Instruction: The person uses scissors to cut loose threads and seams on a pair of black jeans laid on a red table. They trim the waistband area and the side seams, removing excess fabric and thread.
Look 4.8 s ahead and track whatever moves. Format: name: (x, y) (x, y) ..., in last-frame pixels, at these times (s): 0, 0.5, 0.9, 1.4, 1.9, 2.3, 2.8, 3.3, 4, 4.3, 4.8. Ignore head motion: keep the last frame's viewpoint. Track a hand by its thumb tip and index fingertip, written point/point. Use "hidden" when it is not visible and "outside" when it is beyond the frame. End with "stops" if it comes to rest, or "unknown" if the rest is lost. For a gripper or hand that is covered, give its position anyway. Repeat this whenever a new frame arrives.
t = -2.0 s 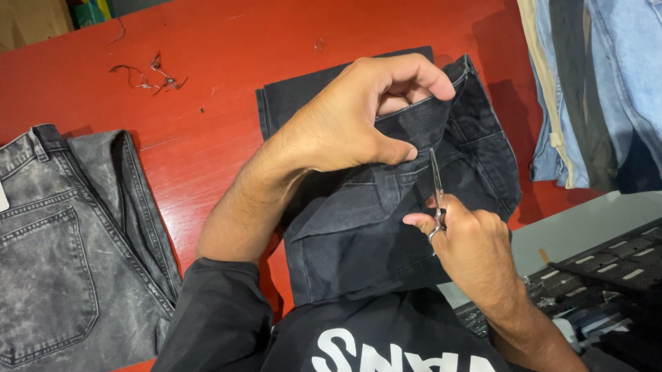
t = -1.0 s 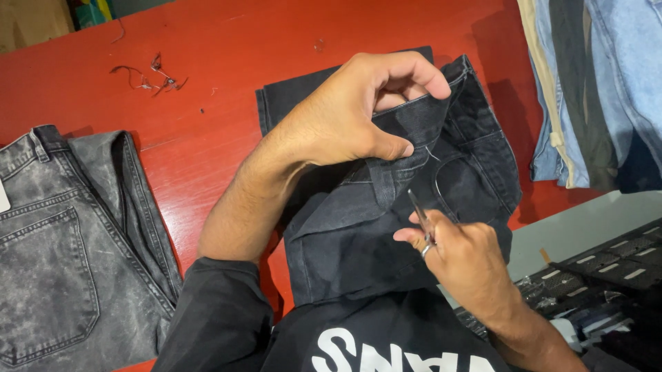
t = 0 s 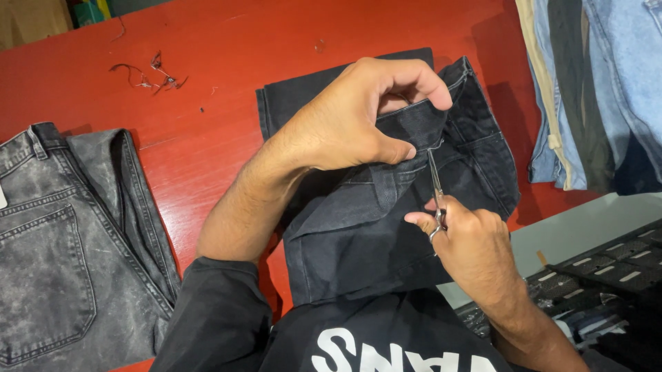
silver scissors: (439, 196) (435, 202) (437, 198) (437, 194) (431, 201) (420, 219) (435, 200) (439, 192) (433, 179) (431, 179) (437, 199)
left hand: (409, 153)/(443, 113) (408, 153)/(444, 112) (406, 152)/(442, 114) (406, 151)/(443, 111) (407, 154)/(442, 112) (403, 150)/(438, 114) (412, 157)/(431, 140) (387, 122)/(396, 137) (392, 124)/(392, 134) (394, 126)/(395, 136) (392, 115)/(391, 122)
right hand: (410, 222)/(433, 207) (411, 221)/(432, 210) (405, 223)/(435, 213) (408, 217)/(433, 205) (405, 223)/(426, 211) (394, 241)/(421, 231) (401, 229)/(434, 220) (406, 217)/(439, 207) (413, 216)/(454, 195) (411, 213)/(450, 192) (422, 232)/(449, 204)

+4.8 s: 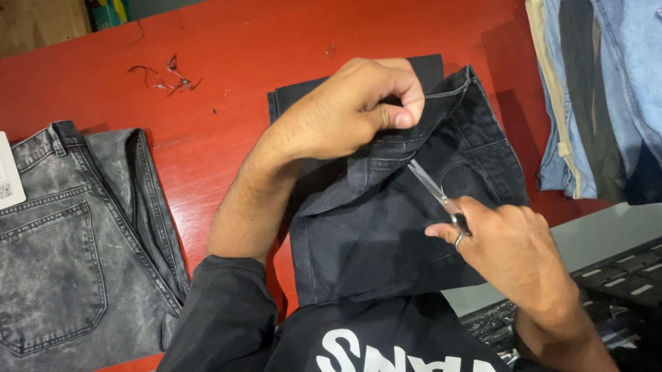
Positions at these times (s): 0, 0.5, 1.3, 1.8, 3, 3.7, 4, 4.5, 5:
silver scissors: (446, 203) (497, 190) (490, 180) (577, 143) (610, 121) (506, 142) (513, 141) (510, 143) (517, 124)
left hand: (404, 118)/(403, 125) (415, 150)/(425, 122) (430, 186)/(446, 141) (412, 173)/(440, 130) (384, 76)/(388, 76) (432, 117)/(449, 86) (448, 109)/(457, 92) (427, 86)/(432, 96) (439, 106)/(441, 81)
right hand: (430, 236)/(457, 208) (430, 193)/(437, 191) (432, 181)/(438, 184) (544, 140)/(516, 142) (573, 122)/(598, 91) (461, 159)/(473, 160) (465, 159)/(477, 160) (473, 177)/(507, 158) (492, 165)/(548, 160)

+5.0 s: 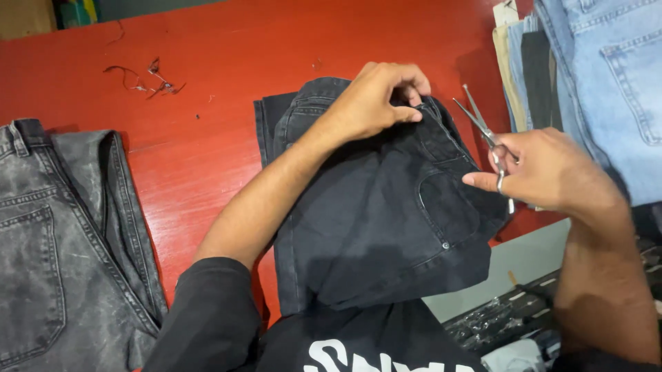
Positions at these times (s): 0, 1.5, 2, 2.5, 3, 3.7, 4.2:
silver scissors: (490, 139) (463, 131) (496, 134) (477, 174) (486, 159) (464, 163) (458, 156)
left hand: (423, 121)/(425, 97) (435, 116)/(432, 118) (430, 127)/(429, 117) (447, 155)/(426, 138) (454, 150)/(416, 138) (456, 151)/(412, 137) (449, 143)/(411, 128)
right hand: (469, 177)/(518, 173) (451, 168)/(492, 154) (470, 177)/(492, 163) (467, 223)/(507, 194) (480, 207)/(513, 179) (453, 212)/(489, 182) (448, 205)/(488, 181)

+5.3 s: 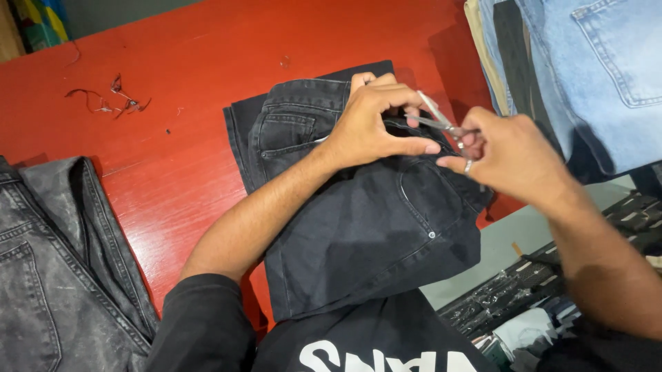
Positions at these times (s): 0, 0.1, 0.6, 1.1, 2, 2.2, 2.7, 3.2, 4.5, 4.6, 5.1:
silver scissors: (452, 129) (439, 128) (422, 127) (485, 125) (438, 149) (433, 146) (446, 152) (459, 164) (478, 125) (475, 131) (504, 145)
left hand: (439, 152)/(436, 115) (444, 157)/(445, 120) (443, 130)/(437, 135) (411, 145)/(410, 115) (420, 139)/(383, 121) (417, 139)/(376, 122) (419, 136)/(375, 122) (418, 138)/(375, 123) (445, 117)/(434, 91) (458, 132)/(448, 97) (392, 77)/(415, 64)
right hand: (444, 170)/(465, 147) (434, 158)/(454, 142) (425, 150)/(437, 108) (481, 171)/(488, 146) (445, 189)/(451, 169) (440, 189)/(455, 175) (446, 189)/(459, 173) (461, 200)/(474, 184) (508, 149)/(502, 120) (514, 150)/(500, 124) (485, 170)/(505, 142)

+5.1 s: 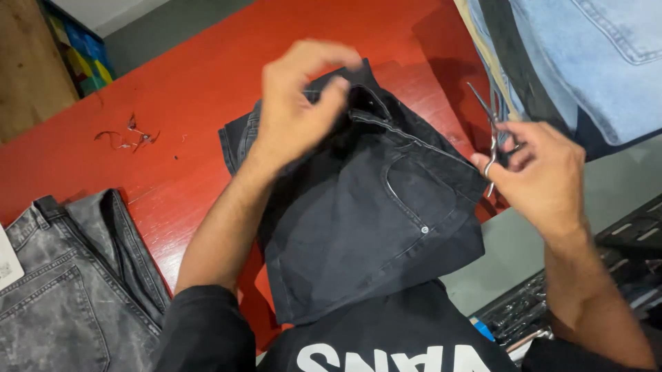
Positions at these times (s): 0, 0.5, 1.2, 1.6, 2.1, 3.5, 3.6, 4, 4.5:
black jeans: (354, 194) (360, 196) (377, 203) (375, 195) (370, 190) (365, 189) stops
silver scissors: (494, 129) (533, 189) (602, 213) (575, 183) (577, 186) (416, 83) (410, 84) (440, 83) (447, 85)
left hand: (339, 82)/(358, 66) (383, 152)/(371, 150) (327, 163)/(305, 148) (316, 82)/(286, 73) (328, 93)/(328, 69) (340, 82)/(352, 90) (346, 81)/(354, 89) (346, 83)/(344, 84) (358, 93)/(356, 87)
right hand: (477, 158)/(495, 126) (480, 210)/(506, 179) (535, 224)/(574, 196) (518, 193)/(556, 176) (513, 197)/(553, 176) (451, 68)/(426, 57) (443, 71)/(419, 56) (479, 79)/(456, 60) (497, 74)/(465, 65)

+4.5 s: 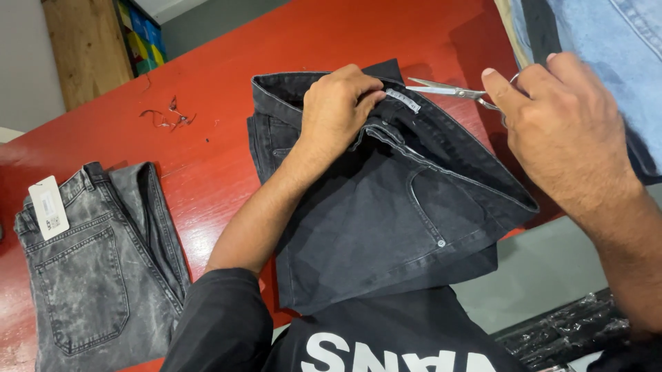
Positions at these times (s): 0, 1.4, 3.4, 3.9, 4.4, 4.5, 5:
black jeans: (379, 190) (384, 182) (375, 163) (372, 155) (360, 159) stops
silver scissors: (471, 94) (562, 141) (520, 193) (497, 245) (331, 212) stops
left hand: (381, 95)/(379, 89) (185, 107)/(189, 105) (273, 112)/(279, 119) (292, 190)/(276, 172) (286, 193)/(280, 187) stops
right hand: (524, 87)/(491, 75) (554, 161)/(572, 125) (509, 195)/(496, 156) (431, 243)/(420, 191) (338, 236)/(338, 209) (338, 236)/(336, 209) (337, 237)/(338, 216)

